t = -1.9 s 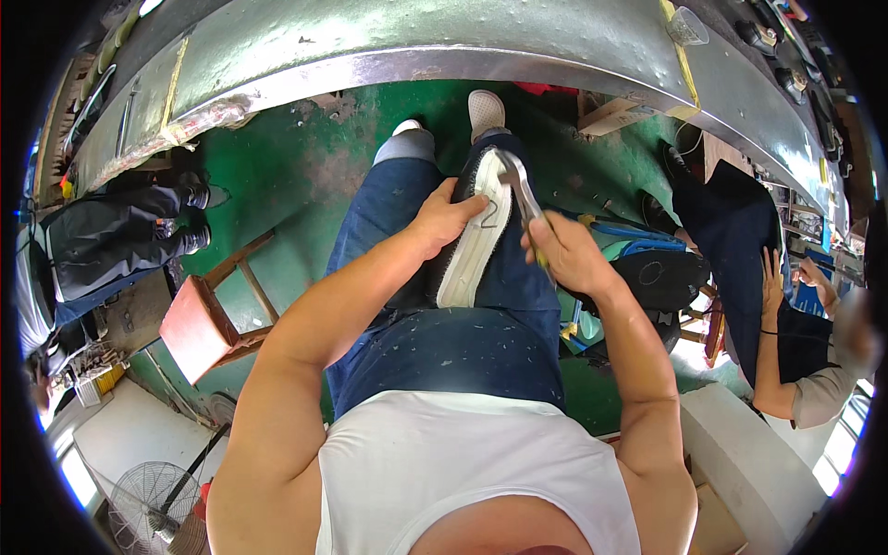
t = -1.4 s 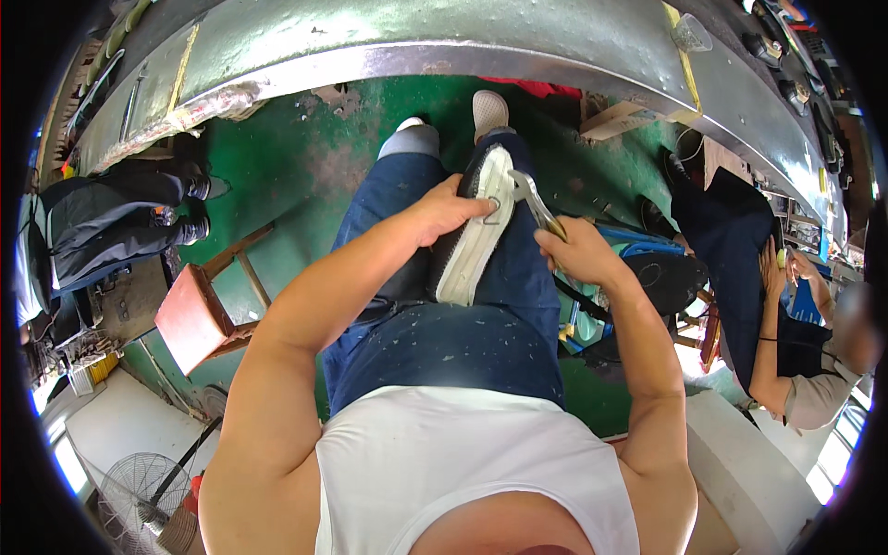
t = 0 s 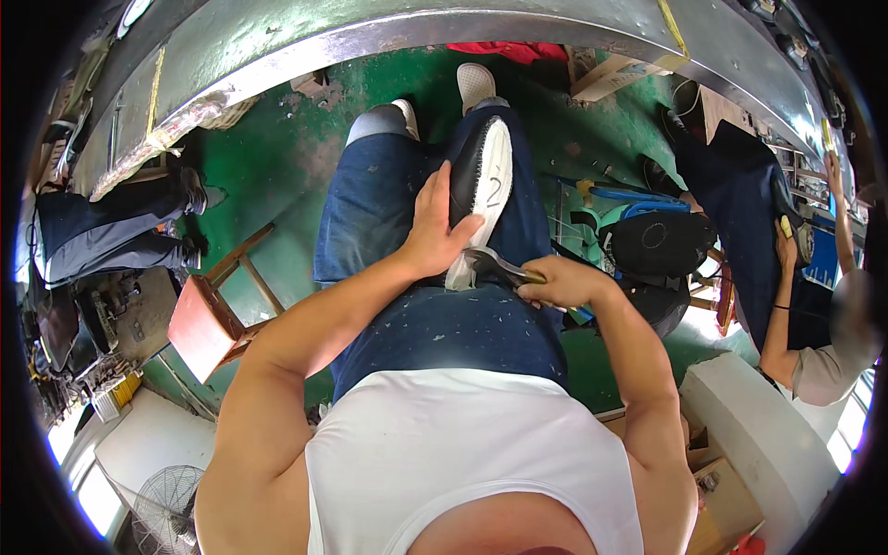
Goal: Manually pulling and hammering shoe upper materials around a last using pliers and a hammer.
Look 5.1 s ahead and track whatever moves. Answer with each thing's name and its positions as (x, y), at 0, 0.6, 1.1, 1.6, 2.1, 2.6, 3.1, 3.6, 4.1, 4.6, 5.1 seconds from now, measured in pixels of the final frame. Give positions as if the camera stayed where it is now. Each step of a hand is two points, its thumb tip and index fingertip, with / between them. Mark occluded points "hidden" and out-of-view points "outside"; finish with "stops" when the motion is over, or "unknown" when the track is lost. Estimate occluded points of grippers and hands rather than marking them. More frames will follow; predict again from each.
metal lasting pliers: (502, 269) (484, 233) (559, 91) outside outside outside outside outside outside (468, 112) (488, 144)
black shoe on last, white insole marked 2: (479, 194) (469, 191) (387, 161) outside outside outside outside outside outside hidden hidden
black shoe on last, white insole marked S: hidden hidden hidden hidden hidden outside outside (246, 1) (251, 23) (430, 200) (425, 206)
black shoe on last, white insole marked S: hidden hidden hidden hidden hidden hidden outside (220, 23) (227, 9) stops
left hand: (471, 222)/(441, 165) (461, 260)/(430, 180) (393, 126)/(394, 104) unknown
right hand: (521, 294)/(528, 296) (498, 254)/(511, 254) (563, 120)/(577, 90) outside outside outside outside outside outside (448, 166)/(459, 113) (483, 193)/(492, 189)

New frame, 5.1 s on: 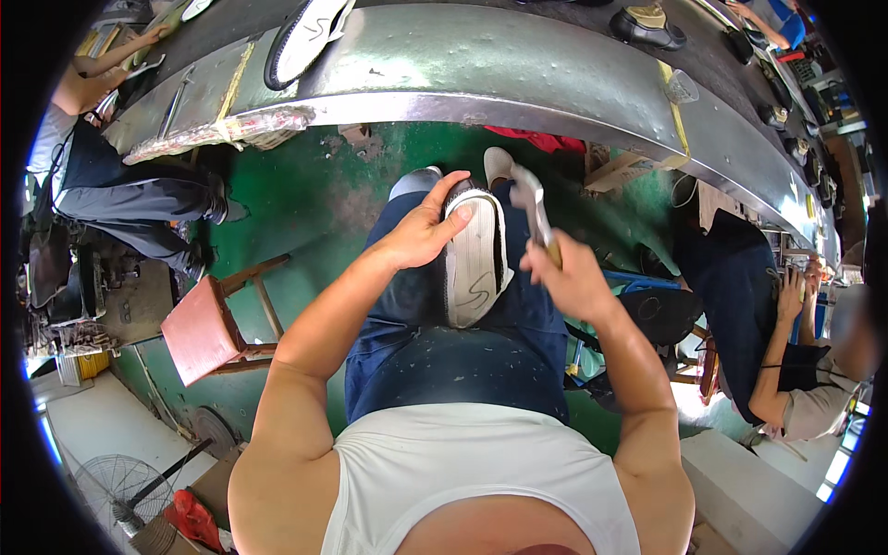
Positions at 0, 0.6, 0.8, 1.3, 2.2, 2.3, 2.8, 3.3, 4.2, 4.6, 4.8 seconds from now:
metal lasting pliers: (536, 214) (508, 227) (509, 239) (537, 212) (538, 269) (524, 282) (501, 287) (519, 248) (526, 233) (527, 262) (553, 267)
black shoe on last, white insole marked S: (475, 257) (480, 254) (484, 253) (495, 257) (494, 247) (498, 248) (497, 250) (498, 242) (500, 247) (497, 249) (491, 222)
left hand: (472, 214)/(470, 174) (477, 206)/(481, 177) (479, 210)/(486, 180) (495, 214)/(500, 178) (466, 287)/(468, 235) (468, 292)/(463, 239) (461, 249)/(467, 243) (481, 254)/(481, 223) (486, 263)/(472, 222) (469, 298)/(470, 237) (454, 259)/(482, 196)
right hand: (528, 250)/(532, 250) (514, 260)/(521, 257) (519, 270)/(528, 259) (533, 254)/(538, 259) (541, 295)/(547, 288) (538, 307)/(541, 294) (523, 313)/(530, 301) (537, 271)/(541, 256) (527, 247)/(537, 247) (529, 286)/(532, 282) (541, 294)/(542, 287)

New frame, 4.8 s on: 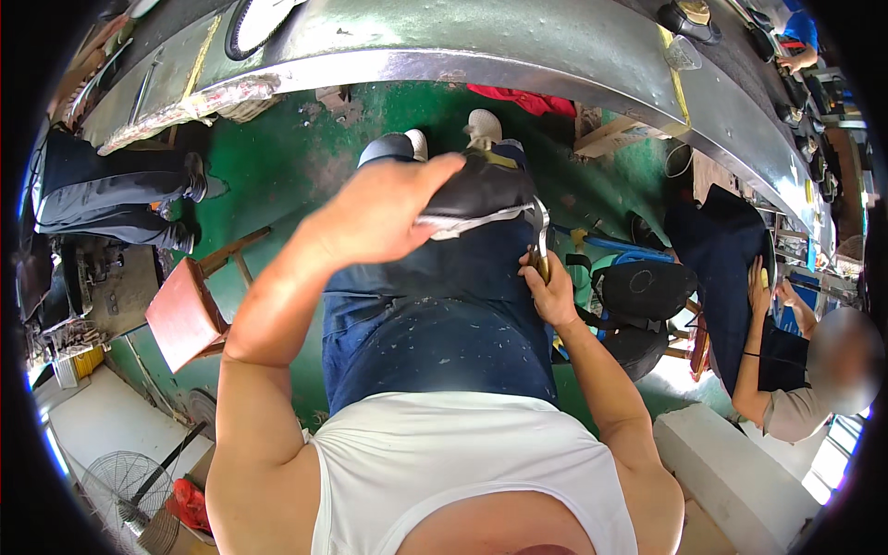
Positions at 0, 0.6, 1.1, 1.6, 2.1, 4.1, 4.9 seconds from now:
metal lasting pliers: (540, 237) (508, 236) (492, 236) (498, 234) (512, 191) (506, 259) (523, 240)
black shoe on last, white insole marked S: (469, 191) (474, 228) (471, 226) (474, 226) (476, 226) (477, 229) outside
left hand: (430, 230)/(461, 162) (455, 192)/(473, 202) (473, 199)/(467, 180) (471, 208)/(481, 177) (476, 215)/(474, 173) (456, 283)/(438, 219) outside
right hand: (527, 266)/(528, 258) (524, 271)/(525, 251) (489, 265)/(493, 265) (496, 251)/(483, 259) (515, 205)/(515, 229) (520, 291)/(522, 299) (535, 247)/(511, 265)

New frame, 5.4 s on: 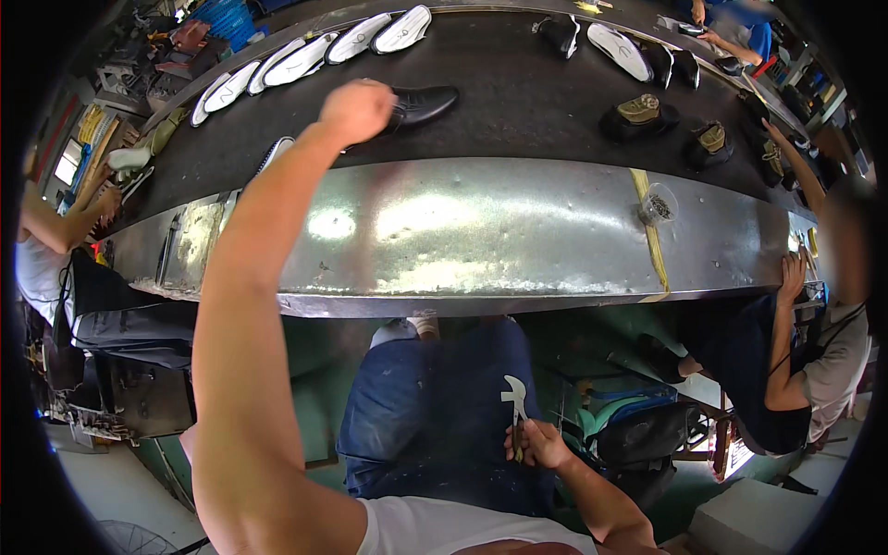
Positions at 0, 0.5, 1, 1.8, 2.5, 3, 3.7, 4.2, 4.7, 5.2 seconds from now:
metal lasting pliers: (518, 411) (513, 413) (483, 435) (466, 418) (503, 388) (530, 388) (474, 441) (497, 406) (491, 384) (479, 415)
black shoe on last, white insole marked S: (402, 108) (380, 127) hidden hidden hidden hidden hidden hidden hidden hidden
black shoe on last, white insole marked S: (276, 153) (274, 281) (426, 437) (432, 438) (457, 422) (477, 418) stops
left hand: (388, 103)/(380, 103) (260, 208)/(280, 201) (424, 402)/(420, 362) (427, 401)/(428, 368) (438, 398)/(458, 347) (450, 445)/(460, 388) (435, 396)/(451, 392) (459, 414)/(460, 384) (470, 421)/(475, 384) (457, 426)/(442, 395)
right hand: (528, 418)/(508, 434) (523, 421)/(505, 434) (487, 471)/(485, 455) (477, 444)/(482, 431) (476, 426)/(503, 405) (515, 422)/(530, 405) (490, 466)/(495, 451) (508, 427)/(512, 412) (499, 407)/(509, 399) (489, 436)/(500, 428)

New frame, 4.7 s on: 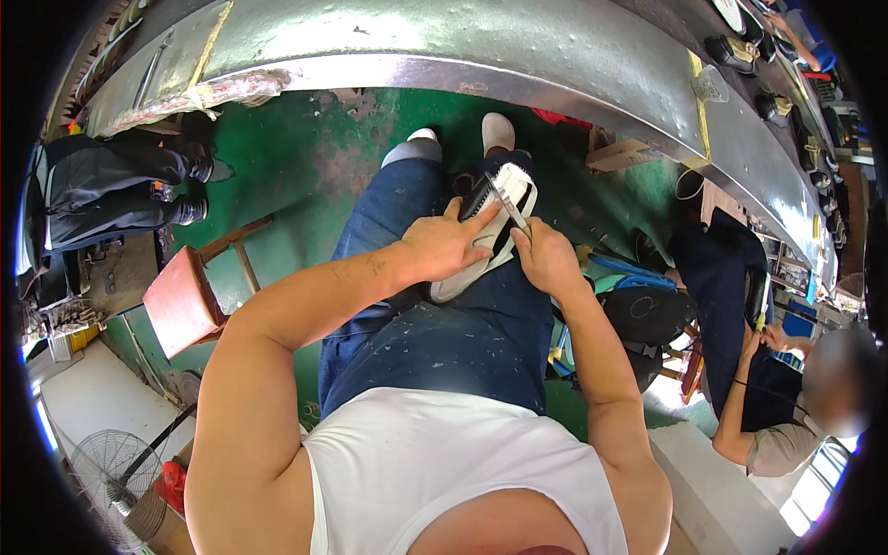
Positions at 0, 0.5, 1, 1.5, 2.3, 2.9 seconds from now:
metal lasting pliers: (509, 207) (492, 238) (558, 253) (520, 255) (500, 242) (536, 232)
left hand: (481, 245)/(492, 203) (464, 249)/(449, 214) (463, 228)/(479, 130) (475, 178)/(490, 197) (483, 201)/(475, 189) (502, 206)/(486, 188)
right hand: (515, 234)/(524, 229) (502, 263)/(512, 261) (538, 282)/(537, 267) (529, 290)/(532, 266) (491, 269)/(491, 278) (556, 261)/(539, 257)

